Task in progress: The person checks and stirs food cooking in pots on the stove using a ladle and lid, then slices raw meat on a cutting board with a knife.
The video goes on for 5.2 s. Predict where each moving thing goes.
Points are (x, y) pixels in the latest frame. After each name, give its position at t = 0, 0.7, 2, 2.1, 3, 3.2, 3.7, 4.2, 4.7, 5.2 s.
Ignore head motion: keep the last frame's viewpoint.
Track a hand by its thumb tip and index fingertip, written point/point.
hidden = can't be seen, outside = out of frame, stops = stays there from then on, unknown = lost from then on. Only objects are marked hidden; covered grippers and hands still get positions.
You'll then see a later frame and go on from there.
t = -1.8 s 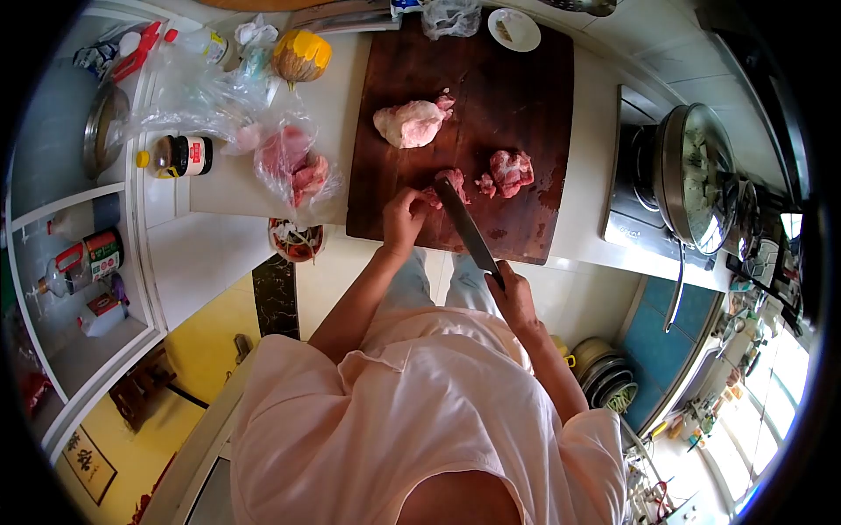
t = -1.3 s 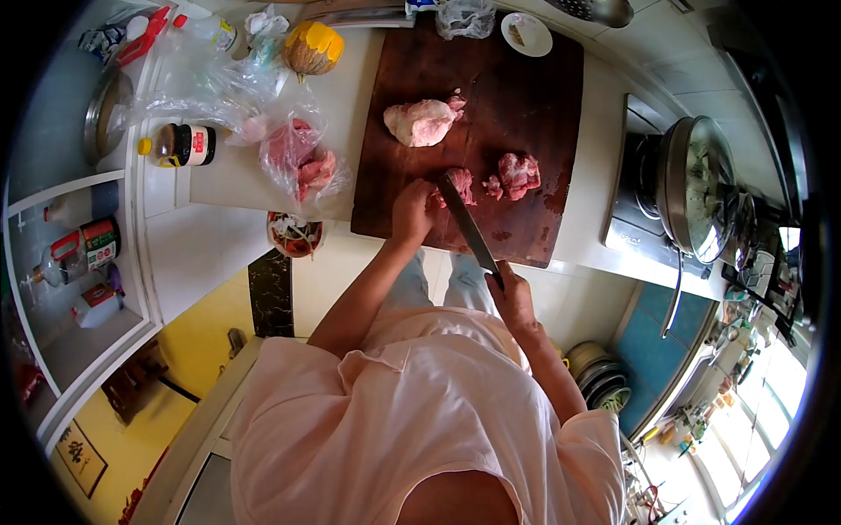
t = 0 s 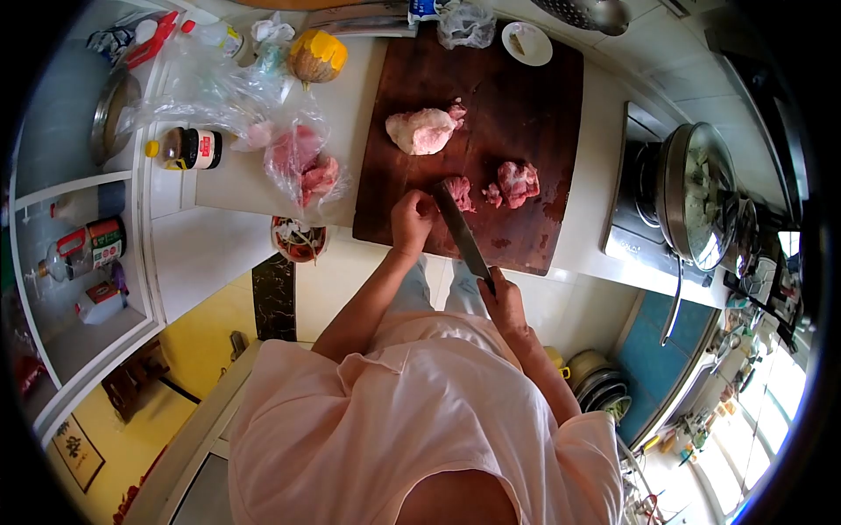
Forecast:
steel cleaver with black handle: (464, 235) (429, 199) (465, 213) (461, 216) (477, 202) (483, 205) (467, 218) (461, 218) (453, 203) (462, 214)
small dark red meat chunk: (456, 194) (449, 194) (448, 192) (449, 192) (446, 195) (445, 195) (450, 192) (450, 192) (439, 200) (445, 194)
left hand: (432, 204)/(430, 202) (427, 210)/(422, 209) (440, 205)/(430, 197) (438, 206)/(429, 200) (439, 207)/(431, 205) (439, 211)/(431, 209) (437, 215)/(432, 215) (435, 216)/(429, 218) (427, 228)/(418, 230) (430, 214)/(426, 206)
right hand: (480, 282)/(488, 276) (455, 242)/(463, 234) (496, 254)/(499, 242) (493, 254)/(496, 242) (509, 241)/(512, 232) (517, 244)/(518, 234) (505, 249)/(510, 242) (498, 254)/(499, 242) (488, 241)/(486, 219) (499, 252)/(501, 240)

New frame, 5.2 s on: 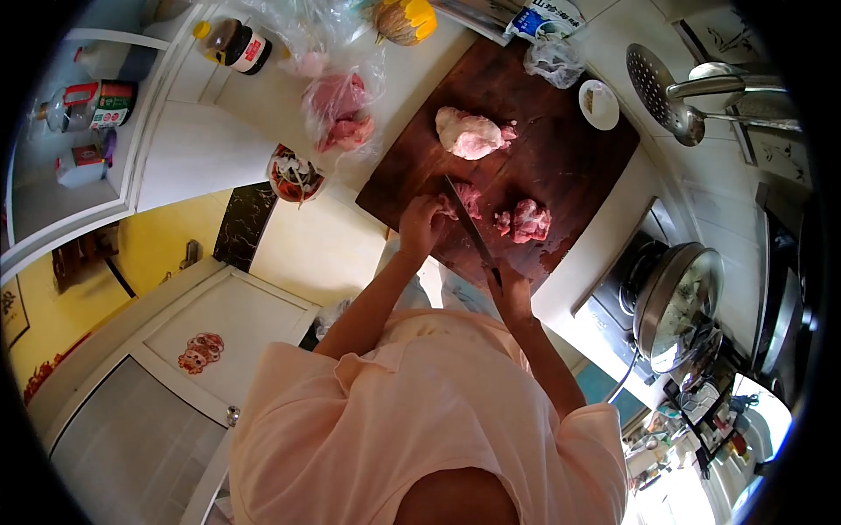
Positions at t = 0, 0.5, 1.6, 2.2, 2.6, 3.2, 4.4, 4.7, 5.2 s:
steel cleaver with black handle: (470, 227) (452, 218) (438, 196) (450, 222) (457, 227) (456, 249) (541, 296) (546, 294) (511, 312)
small dark red meat chunk: (461, 201) (457, 200) (454, 198) (460, 176) stops
marbled red meat chunk: (531, 220) (531, 220) (531, 220) (531, 220) (531, 220) (531, 220) (533, 223) (520, 225) (518, 177)
left hand: (441, 214)/(441, 206) (433, 220)/(434, 216) (434, 216)/(433, 212) (423, 224)/(423, 218) (351, 217)/(342, 212) (259, 171)/(246, 166) (529, 230)/(550, 203) (531, 230)/(529, 218) (535, 186)/(547, 170)
right hand: (488, 277)/(495, 267) (474, 262)/(480, 255) (455, 243)/(462, 232) (466, 263)/(474, 255) (471, 272)/(480, 265) (470, 294)/(477, 291) (512, 331)/(513, 340) (521, 329)/(519, 339) (507, 328)/(513, 329)

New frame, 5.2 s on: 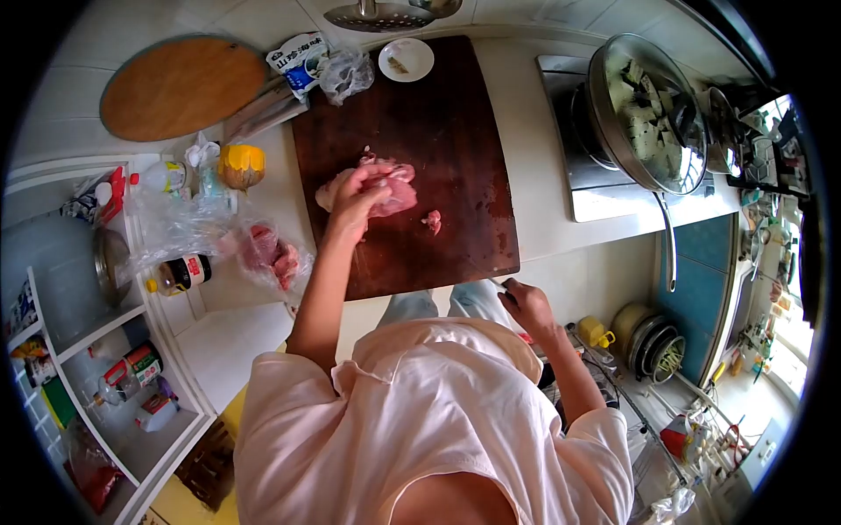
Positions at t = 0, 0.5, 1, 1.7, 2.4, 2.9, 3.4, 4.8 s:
steel cleaver with black handle: (494, 281) (480, 217) (472, 227) (473, 214) (478, 246) (482, 256) (470, 241) (441, 251)
marbled red meat chunk: (390, 189) (423, 217) (433, 217) (438, 208) (431, 219) (441, 223) (436, 225) (419, 240)
tiny red meat scrap: (432, 220) (445, 201) (458, 182) stops
left hand: (390, 191)/(388, 170) (429, 259)/(435, 243) (427, 218)/(425, 207) (438, 209)/(437, 193) (426, 201)/(428, 192) (455, 206)/(450, 206) (443, 212)/(438, 213) (405, 235)/(400, 232)
right hand: (501, 296)/(509, 292) (503, 257)/(509, 253) (490, 270)/(498, 266) (491, 259)/(496, 250) (491, 291)/(497, 288) (491, 300)/(498, 300) (482, 286)/(490, 275) (468, 293)/(471, 280)

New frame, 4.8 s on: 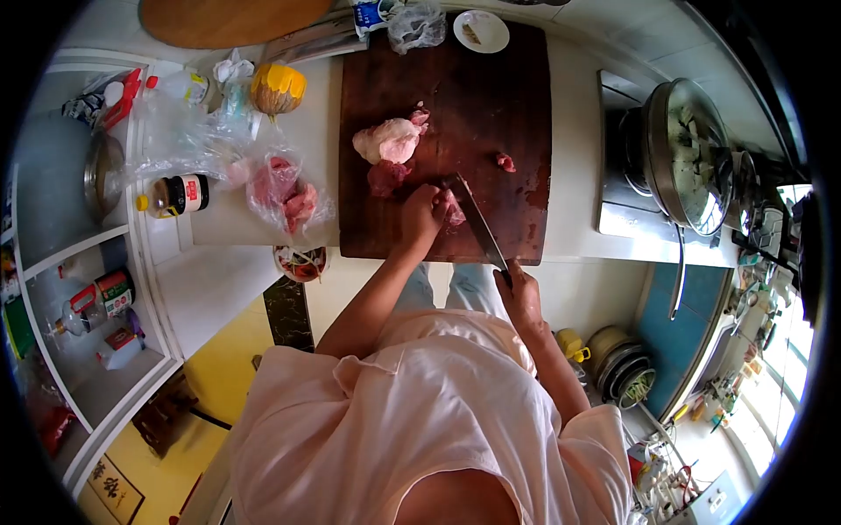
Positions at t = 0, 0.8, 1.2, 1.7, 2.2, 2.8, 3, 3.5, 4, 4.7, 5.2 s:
steel cleaver with black handle: (480, 226) (499, 246) (483, 249) (453, 242) (443, 249) (406, 234) (394, 231) (434, 260) (438, 266) stops
marbled red meat chunk: (451, 210) (462, 187) (444, 208) (444, 210) (444, 210) (436, 215) stops
left hand: (442, 201)/(439, 197) (462, 197)/(463, 203) (413, 219)/(404, 229) (406, 227)/(403, 216) (402, 231)/(400, 229) (394, 239)/(395, 235) (391, 241)/(391, 236) (388, 250)/(390, 245) (388, 252)/(387, 250) (388, 256)/(387, 252) (387, 258)/(385, 255)
right hand: (498, 274)/(504, 262) (513, 294)/(522, 295) (505, 291)/(512, 286) (482, 284)/(488, 279) (477, 284)/(483, 278) (445, 257)/(449, 248) (433, 254)/(437, 243) (474, 288)/(479, 281) (479, 294)/(484, 288) (467, 289)/(472, 284) (470, 295)/(477, 289)

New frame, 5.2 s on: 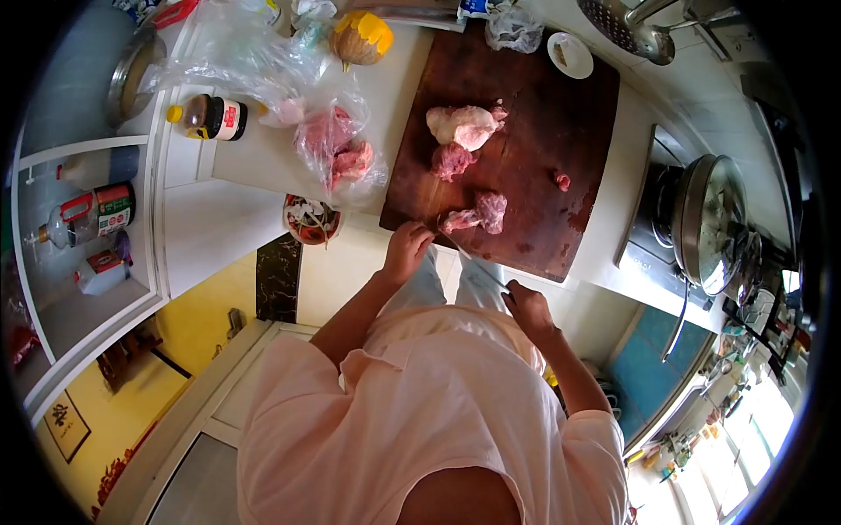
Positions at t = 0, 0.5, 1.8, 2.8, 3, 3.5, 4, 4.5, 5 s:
steel cleaver with black handle: (473, 261) (476, 261) (433, 229) (486, 288) (487, 287) (488, 284) (493, 278) (497, 260) (480, 226)
left hand: (430, 240)/(430, 237) (439, 237)/(437, 234) (427, 242)/(427, 236) (276, 218)/(273, 222) (271, 221)/(270, 219) (261, 220)/(259, 218) (291, 224)/(290, 224) (466, 232)/(475, 222) (440, 217)/(443, 213)
right hand: (502, 296)/(510, 292) (497, 301)/(504, 298) (463, 267)/(471, 261) (506, 324)/(511, 317) (509, 323)/(513, 316) (508, 321)/(514, 314) (510, 319)/(517, 316) (506, 303)/(513, 302) (499, 273)/(508, 271)

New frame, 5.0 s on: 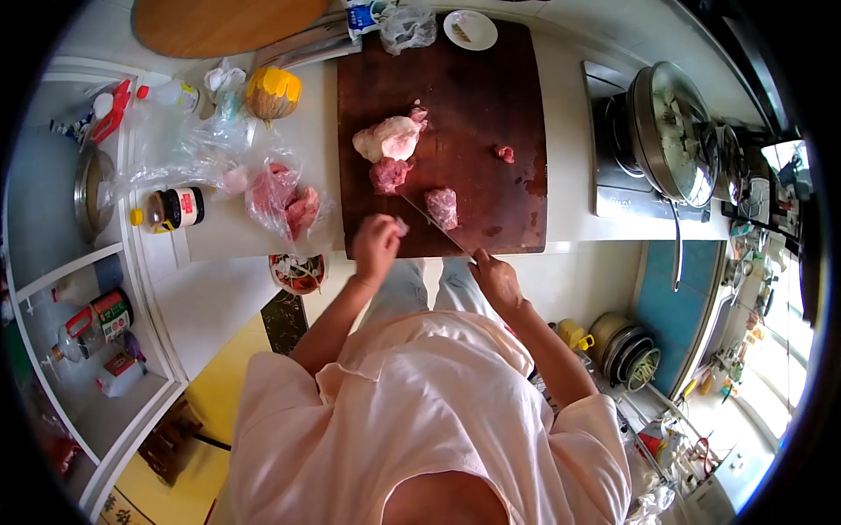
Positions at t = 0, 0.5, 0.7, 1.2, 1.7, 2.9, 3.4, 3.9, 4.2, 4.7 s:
steel cleaver with black handle: (438, 227) (526, 240) (534, 234) (534, 224) (527, 224) (523, 218) (526, 213) stops
marbled red meat chunk: (442, 207) (451, 209) (467, 194) (481, 177) (485, 179) (479, 174) (488, 181) stops
small pink meat strip: (398, 228) (376, 205) stops
left hand: (395, 232)/(396, 227) (443, 217)/(455, 202) (461, 200)/(467, 181) (476, 196)/(488, 182) (485, 183)/(489, 177) (478, 169)/(476, 162) (484, 187)/(487, 179) (487, 177)/(486, 176) stops
right hand: (471, 265)/(480, 260) (540, 286)/(548, 286) (545, 280)/(552, 284) (541, 269)/(546, 274) (538, 270)/(543, 273) (531, 266)/(535, 269) (533, 262)/(536, 263) (535, 260)/(537, 256) (529, 259)/(531, 254) (528, 255)/(528, 259)

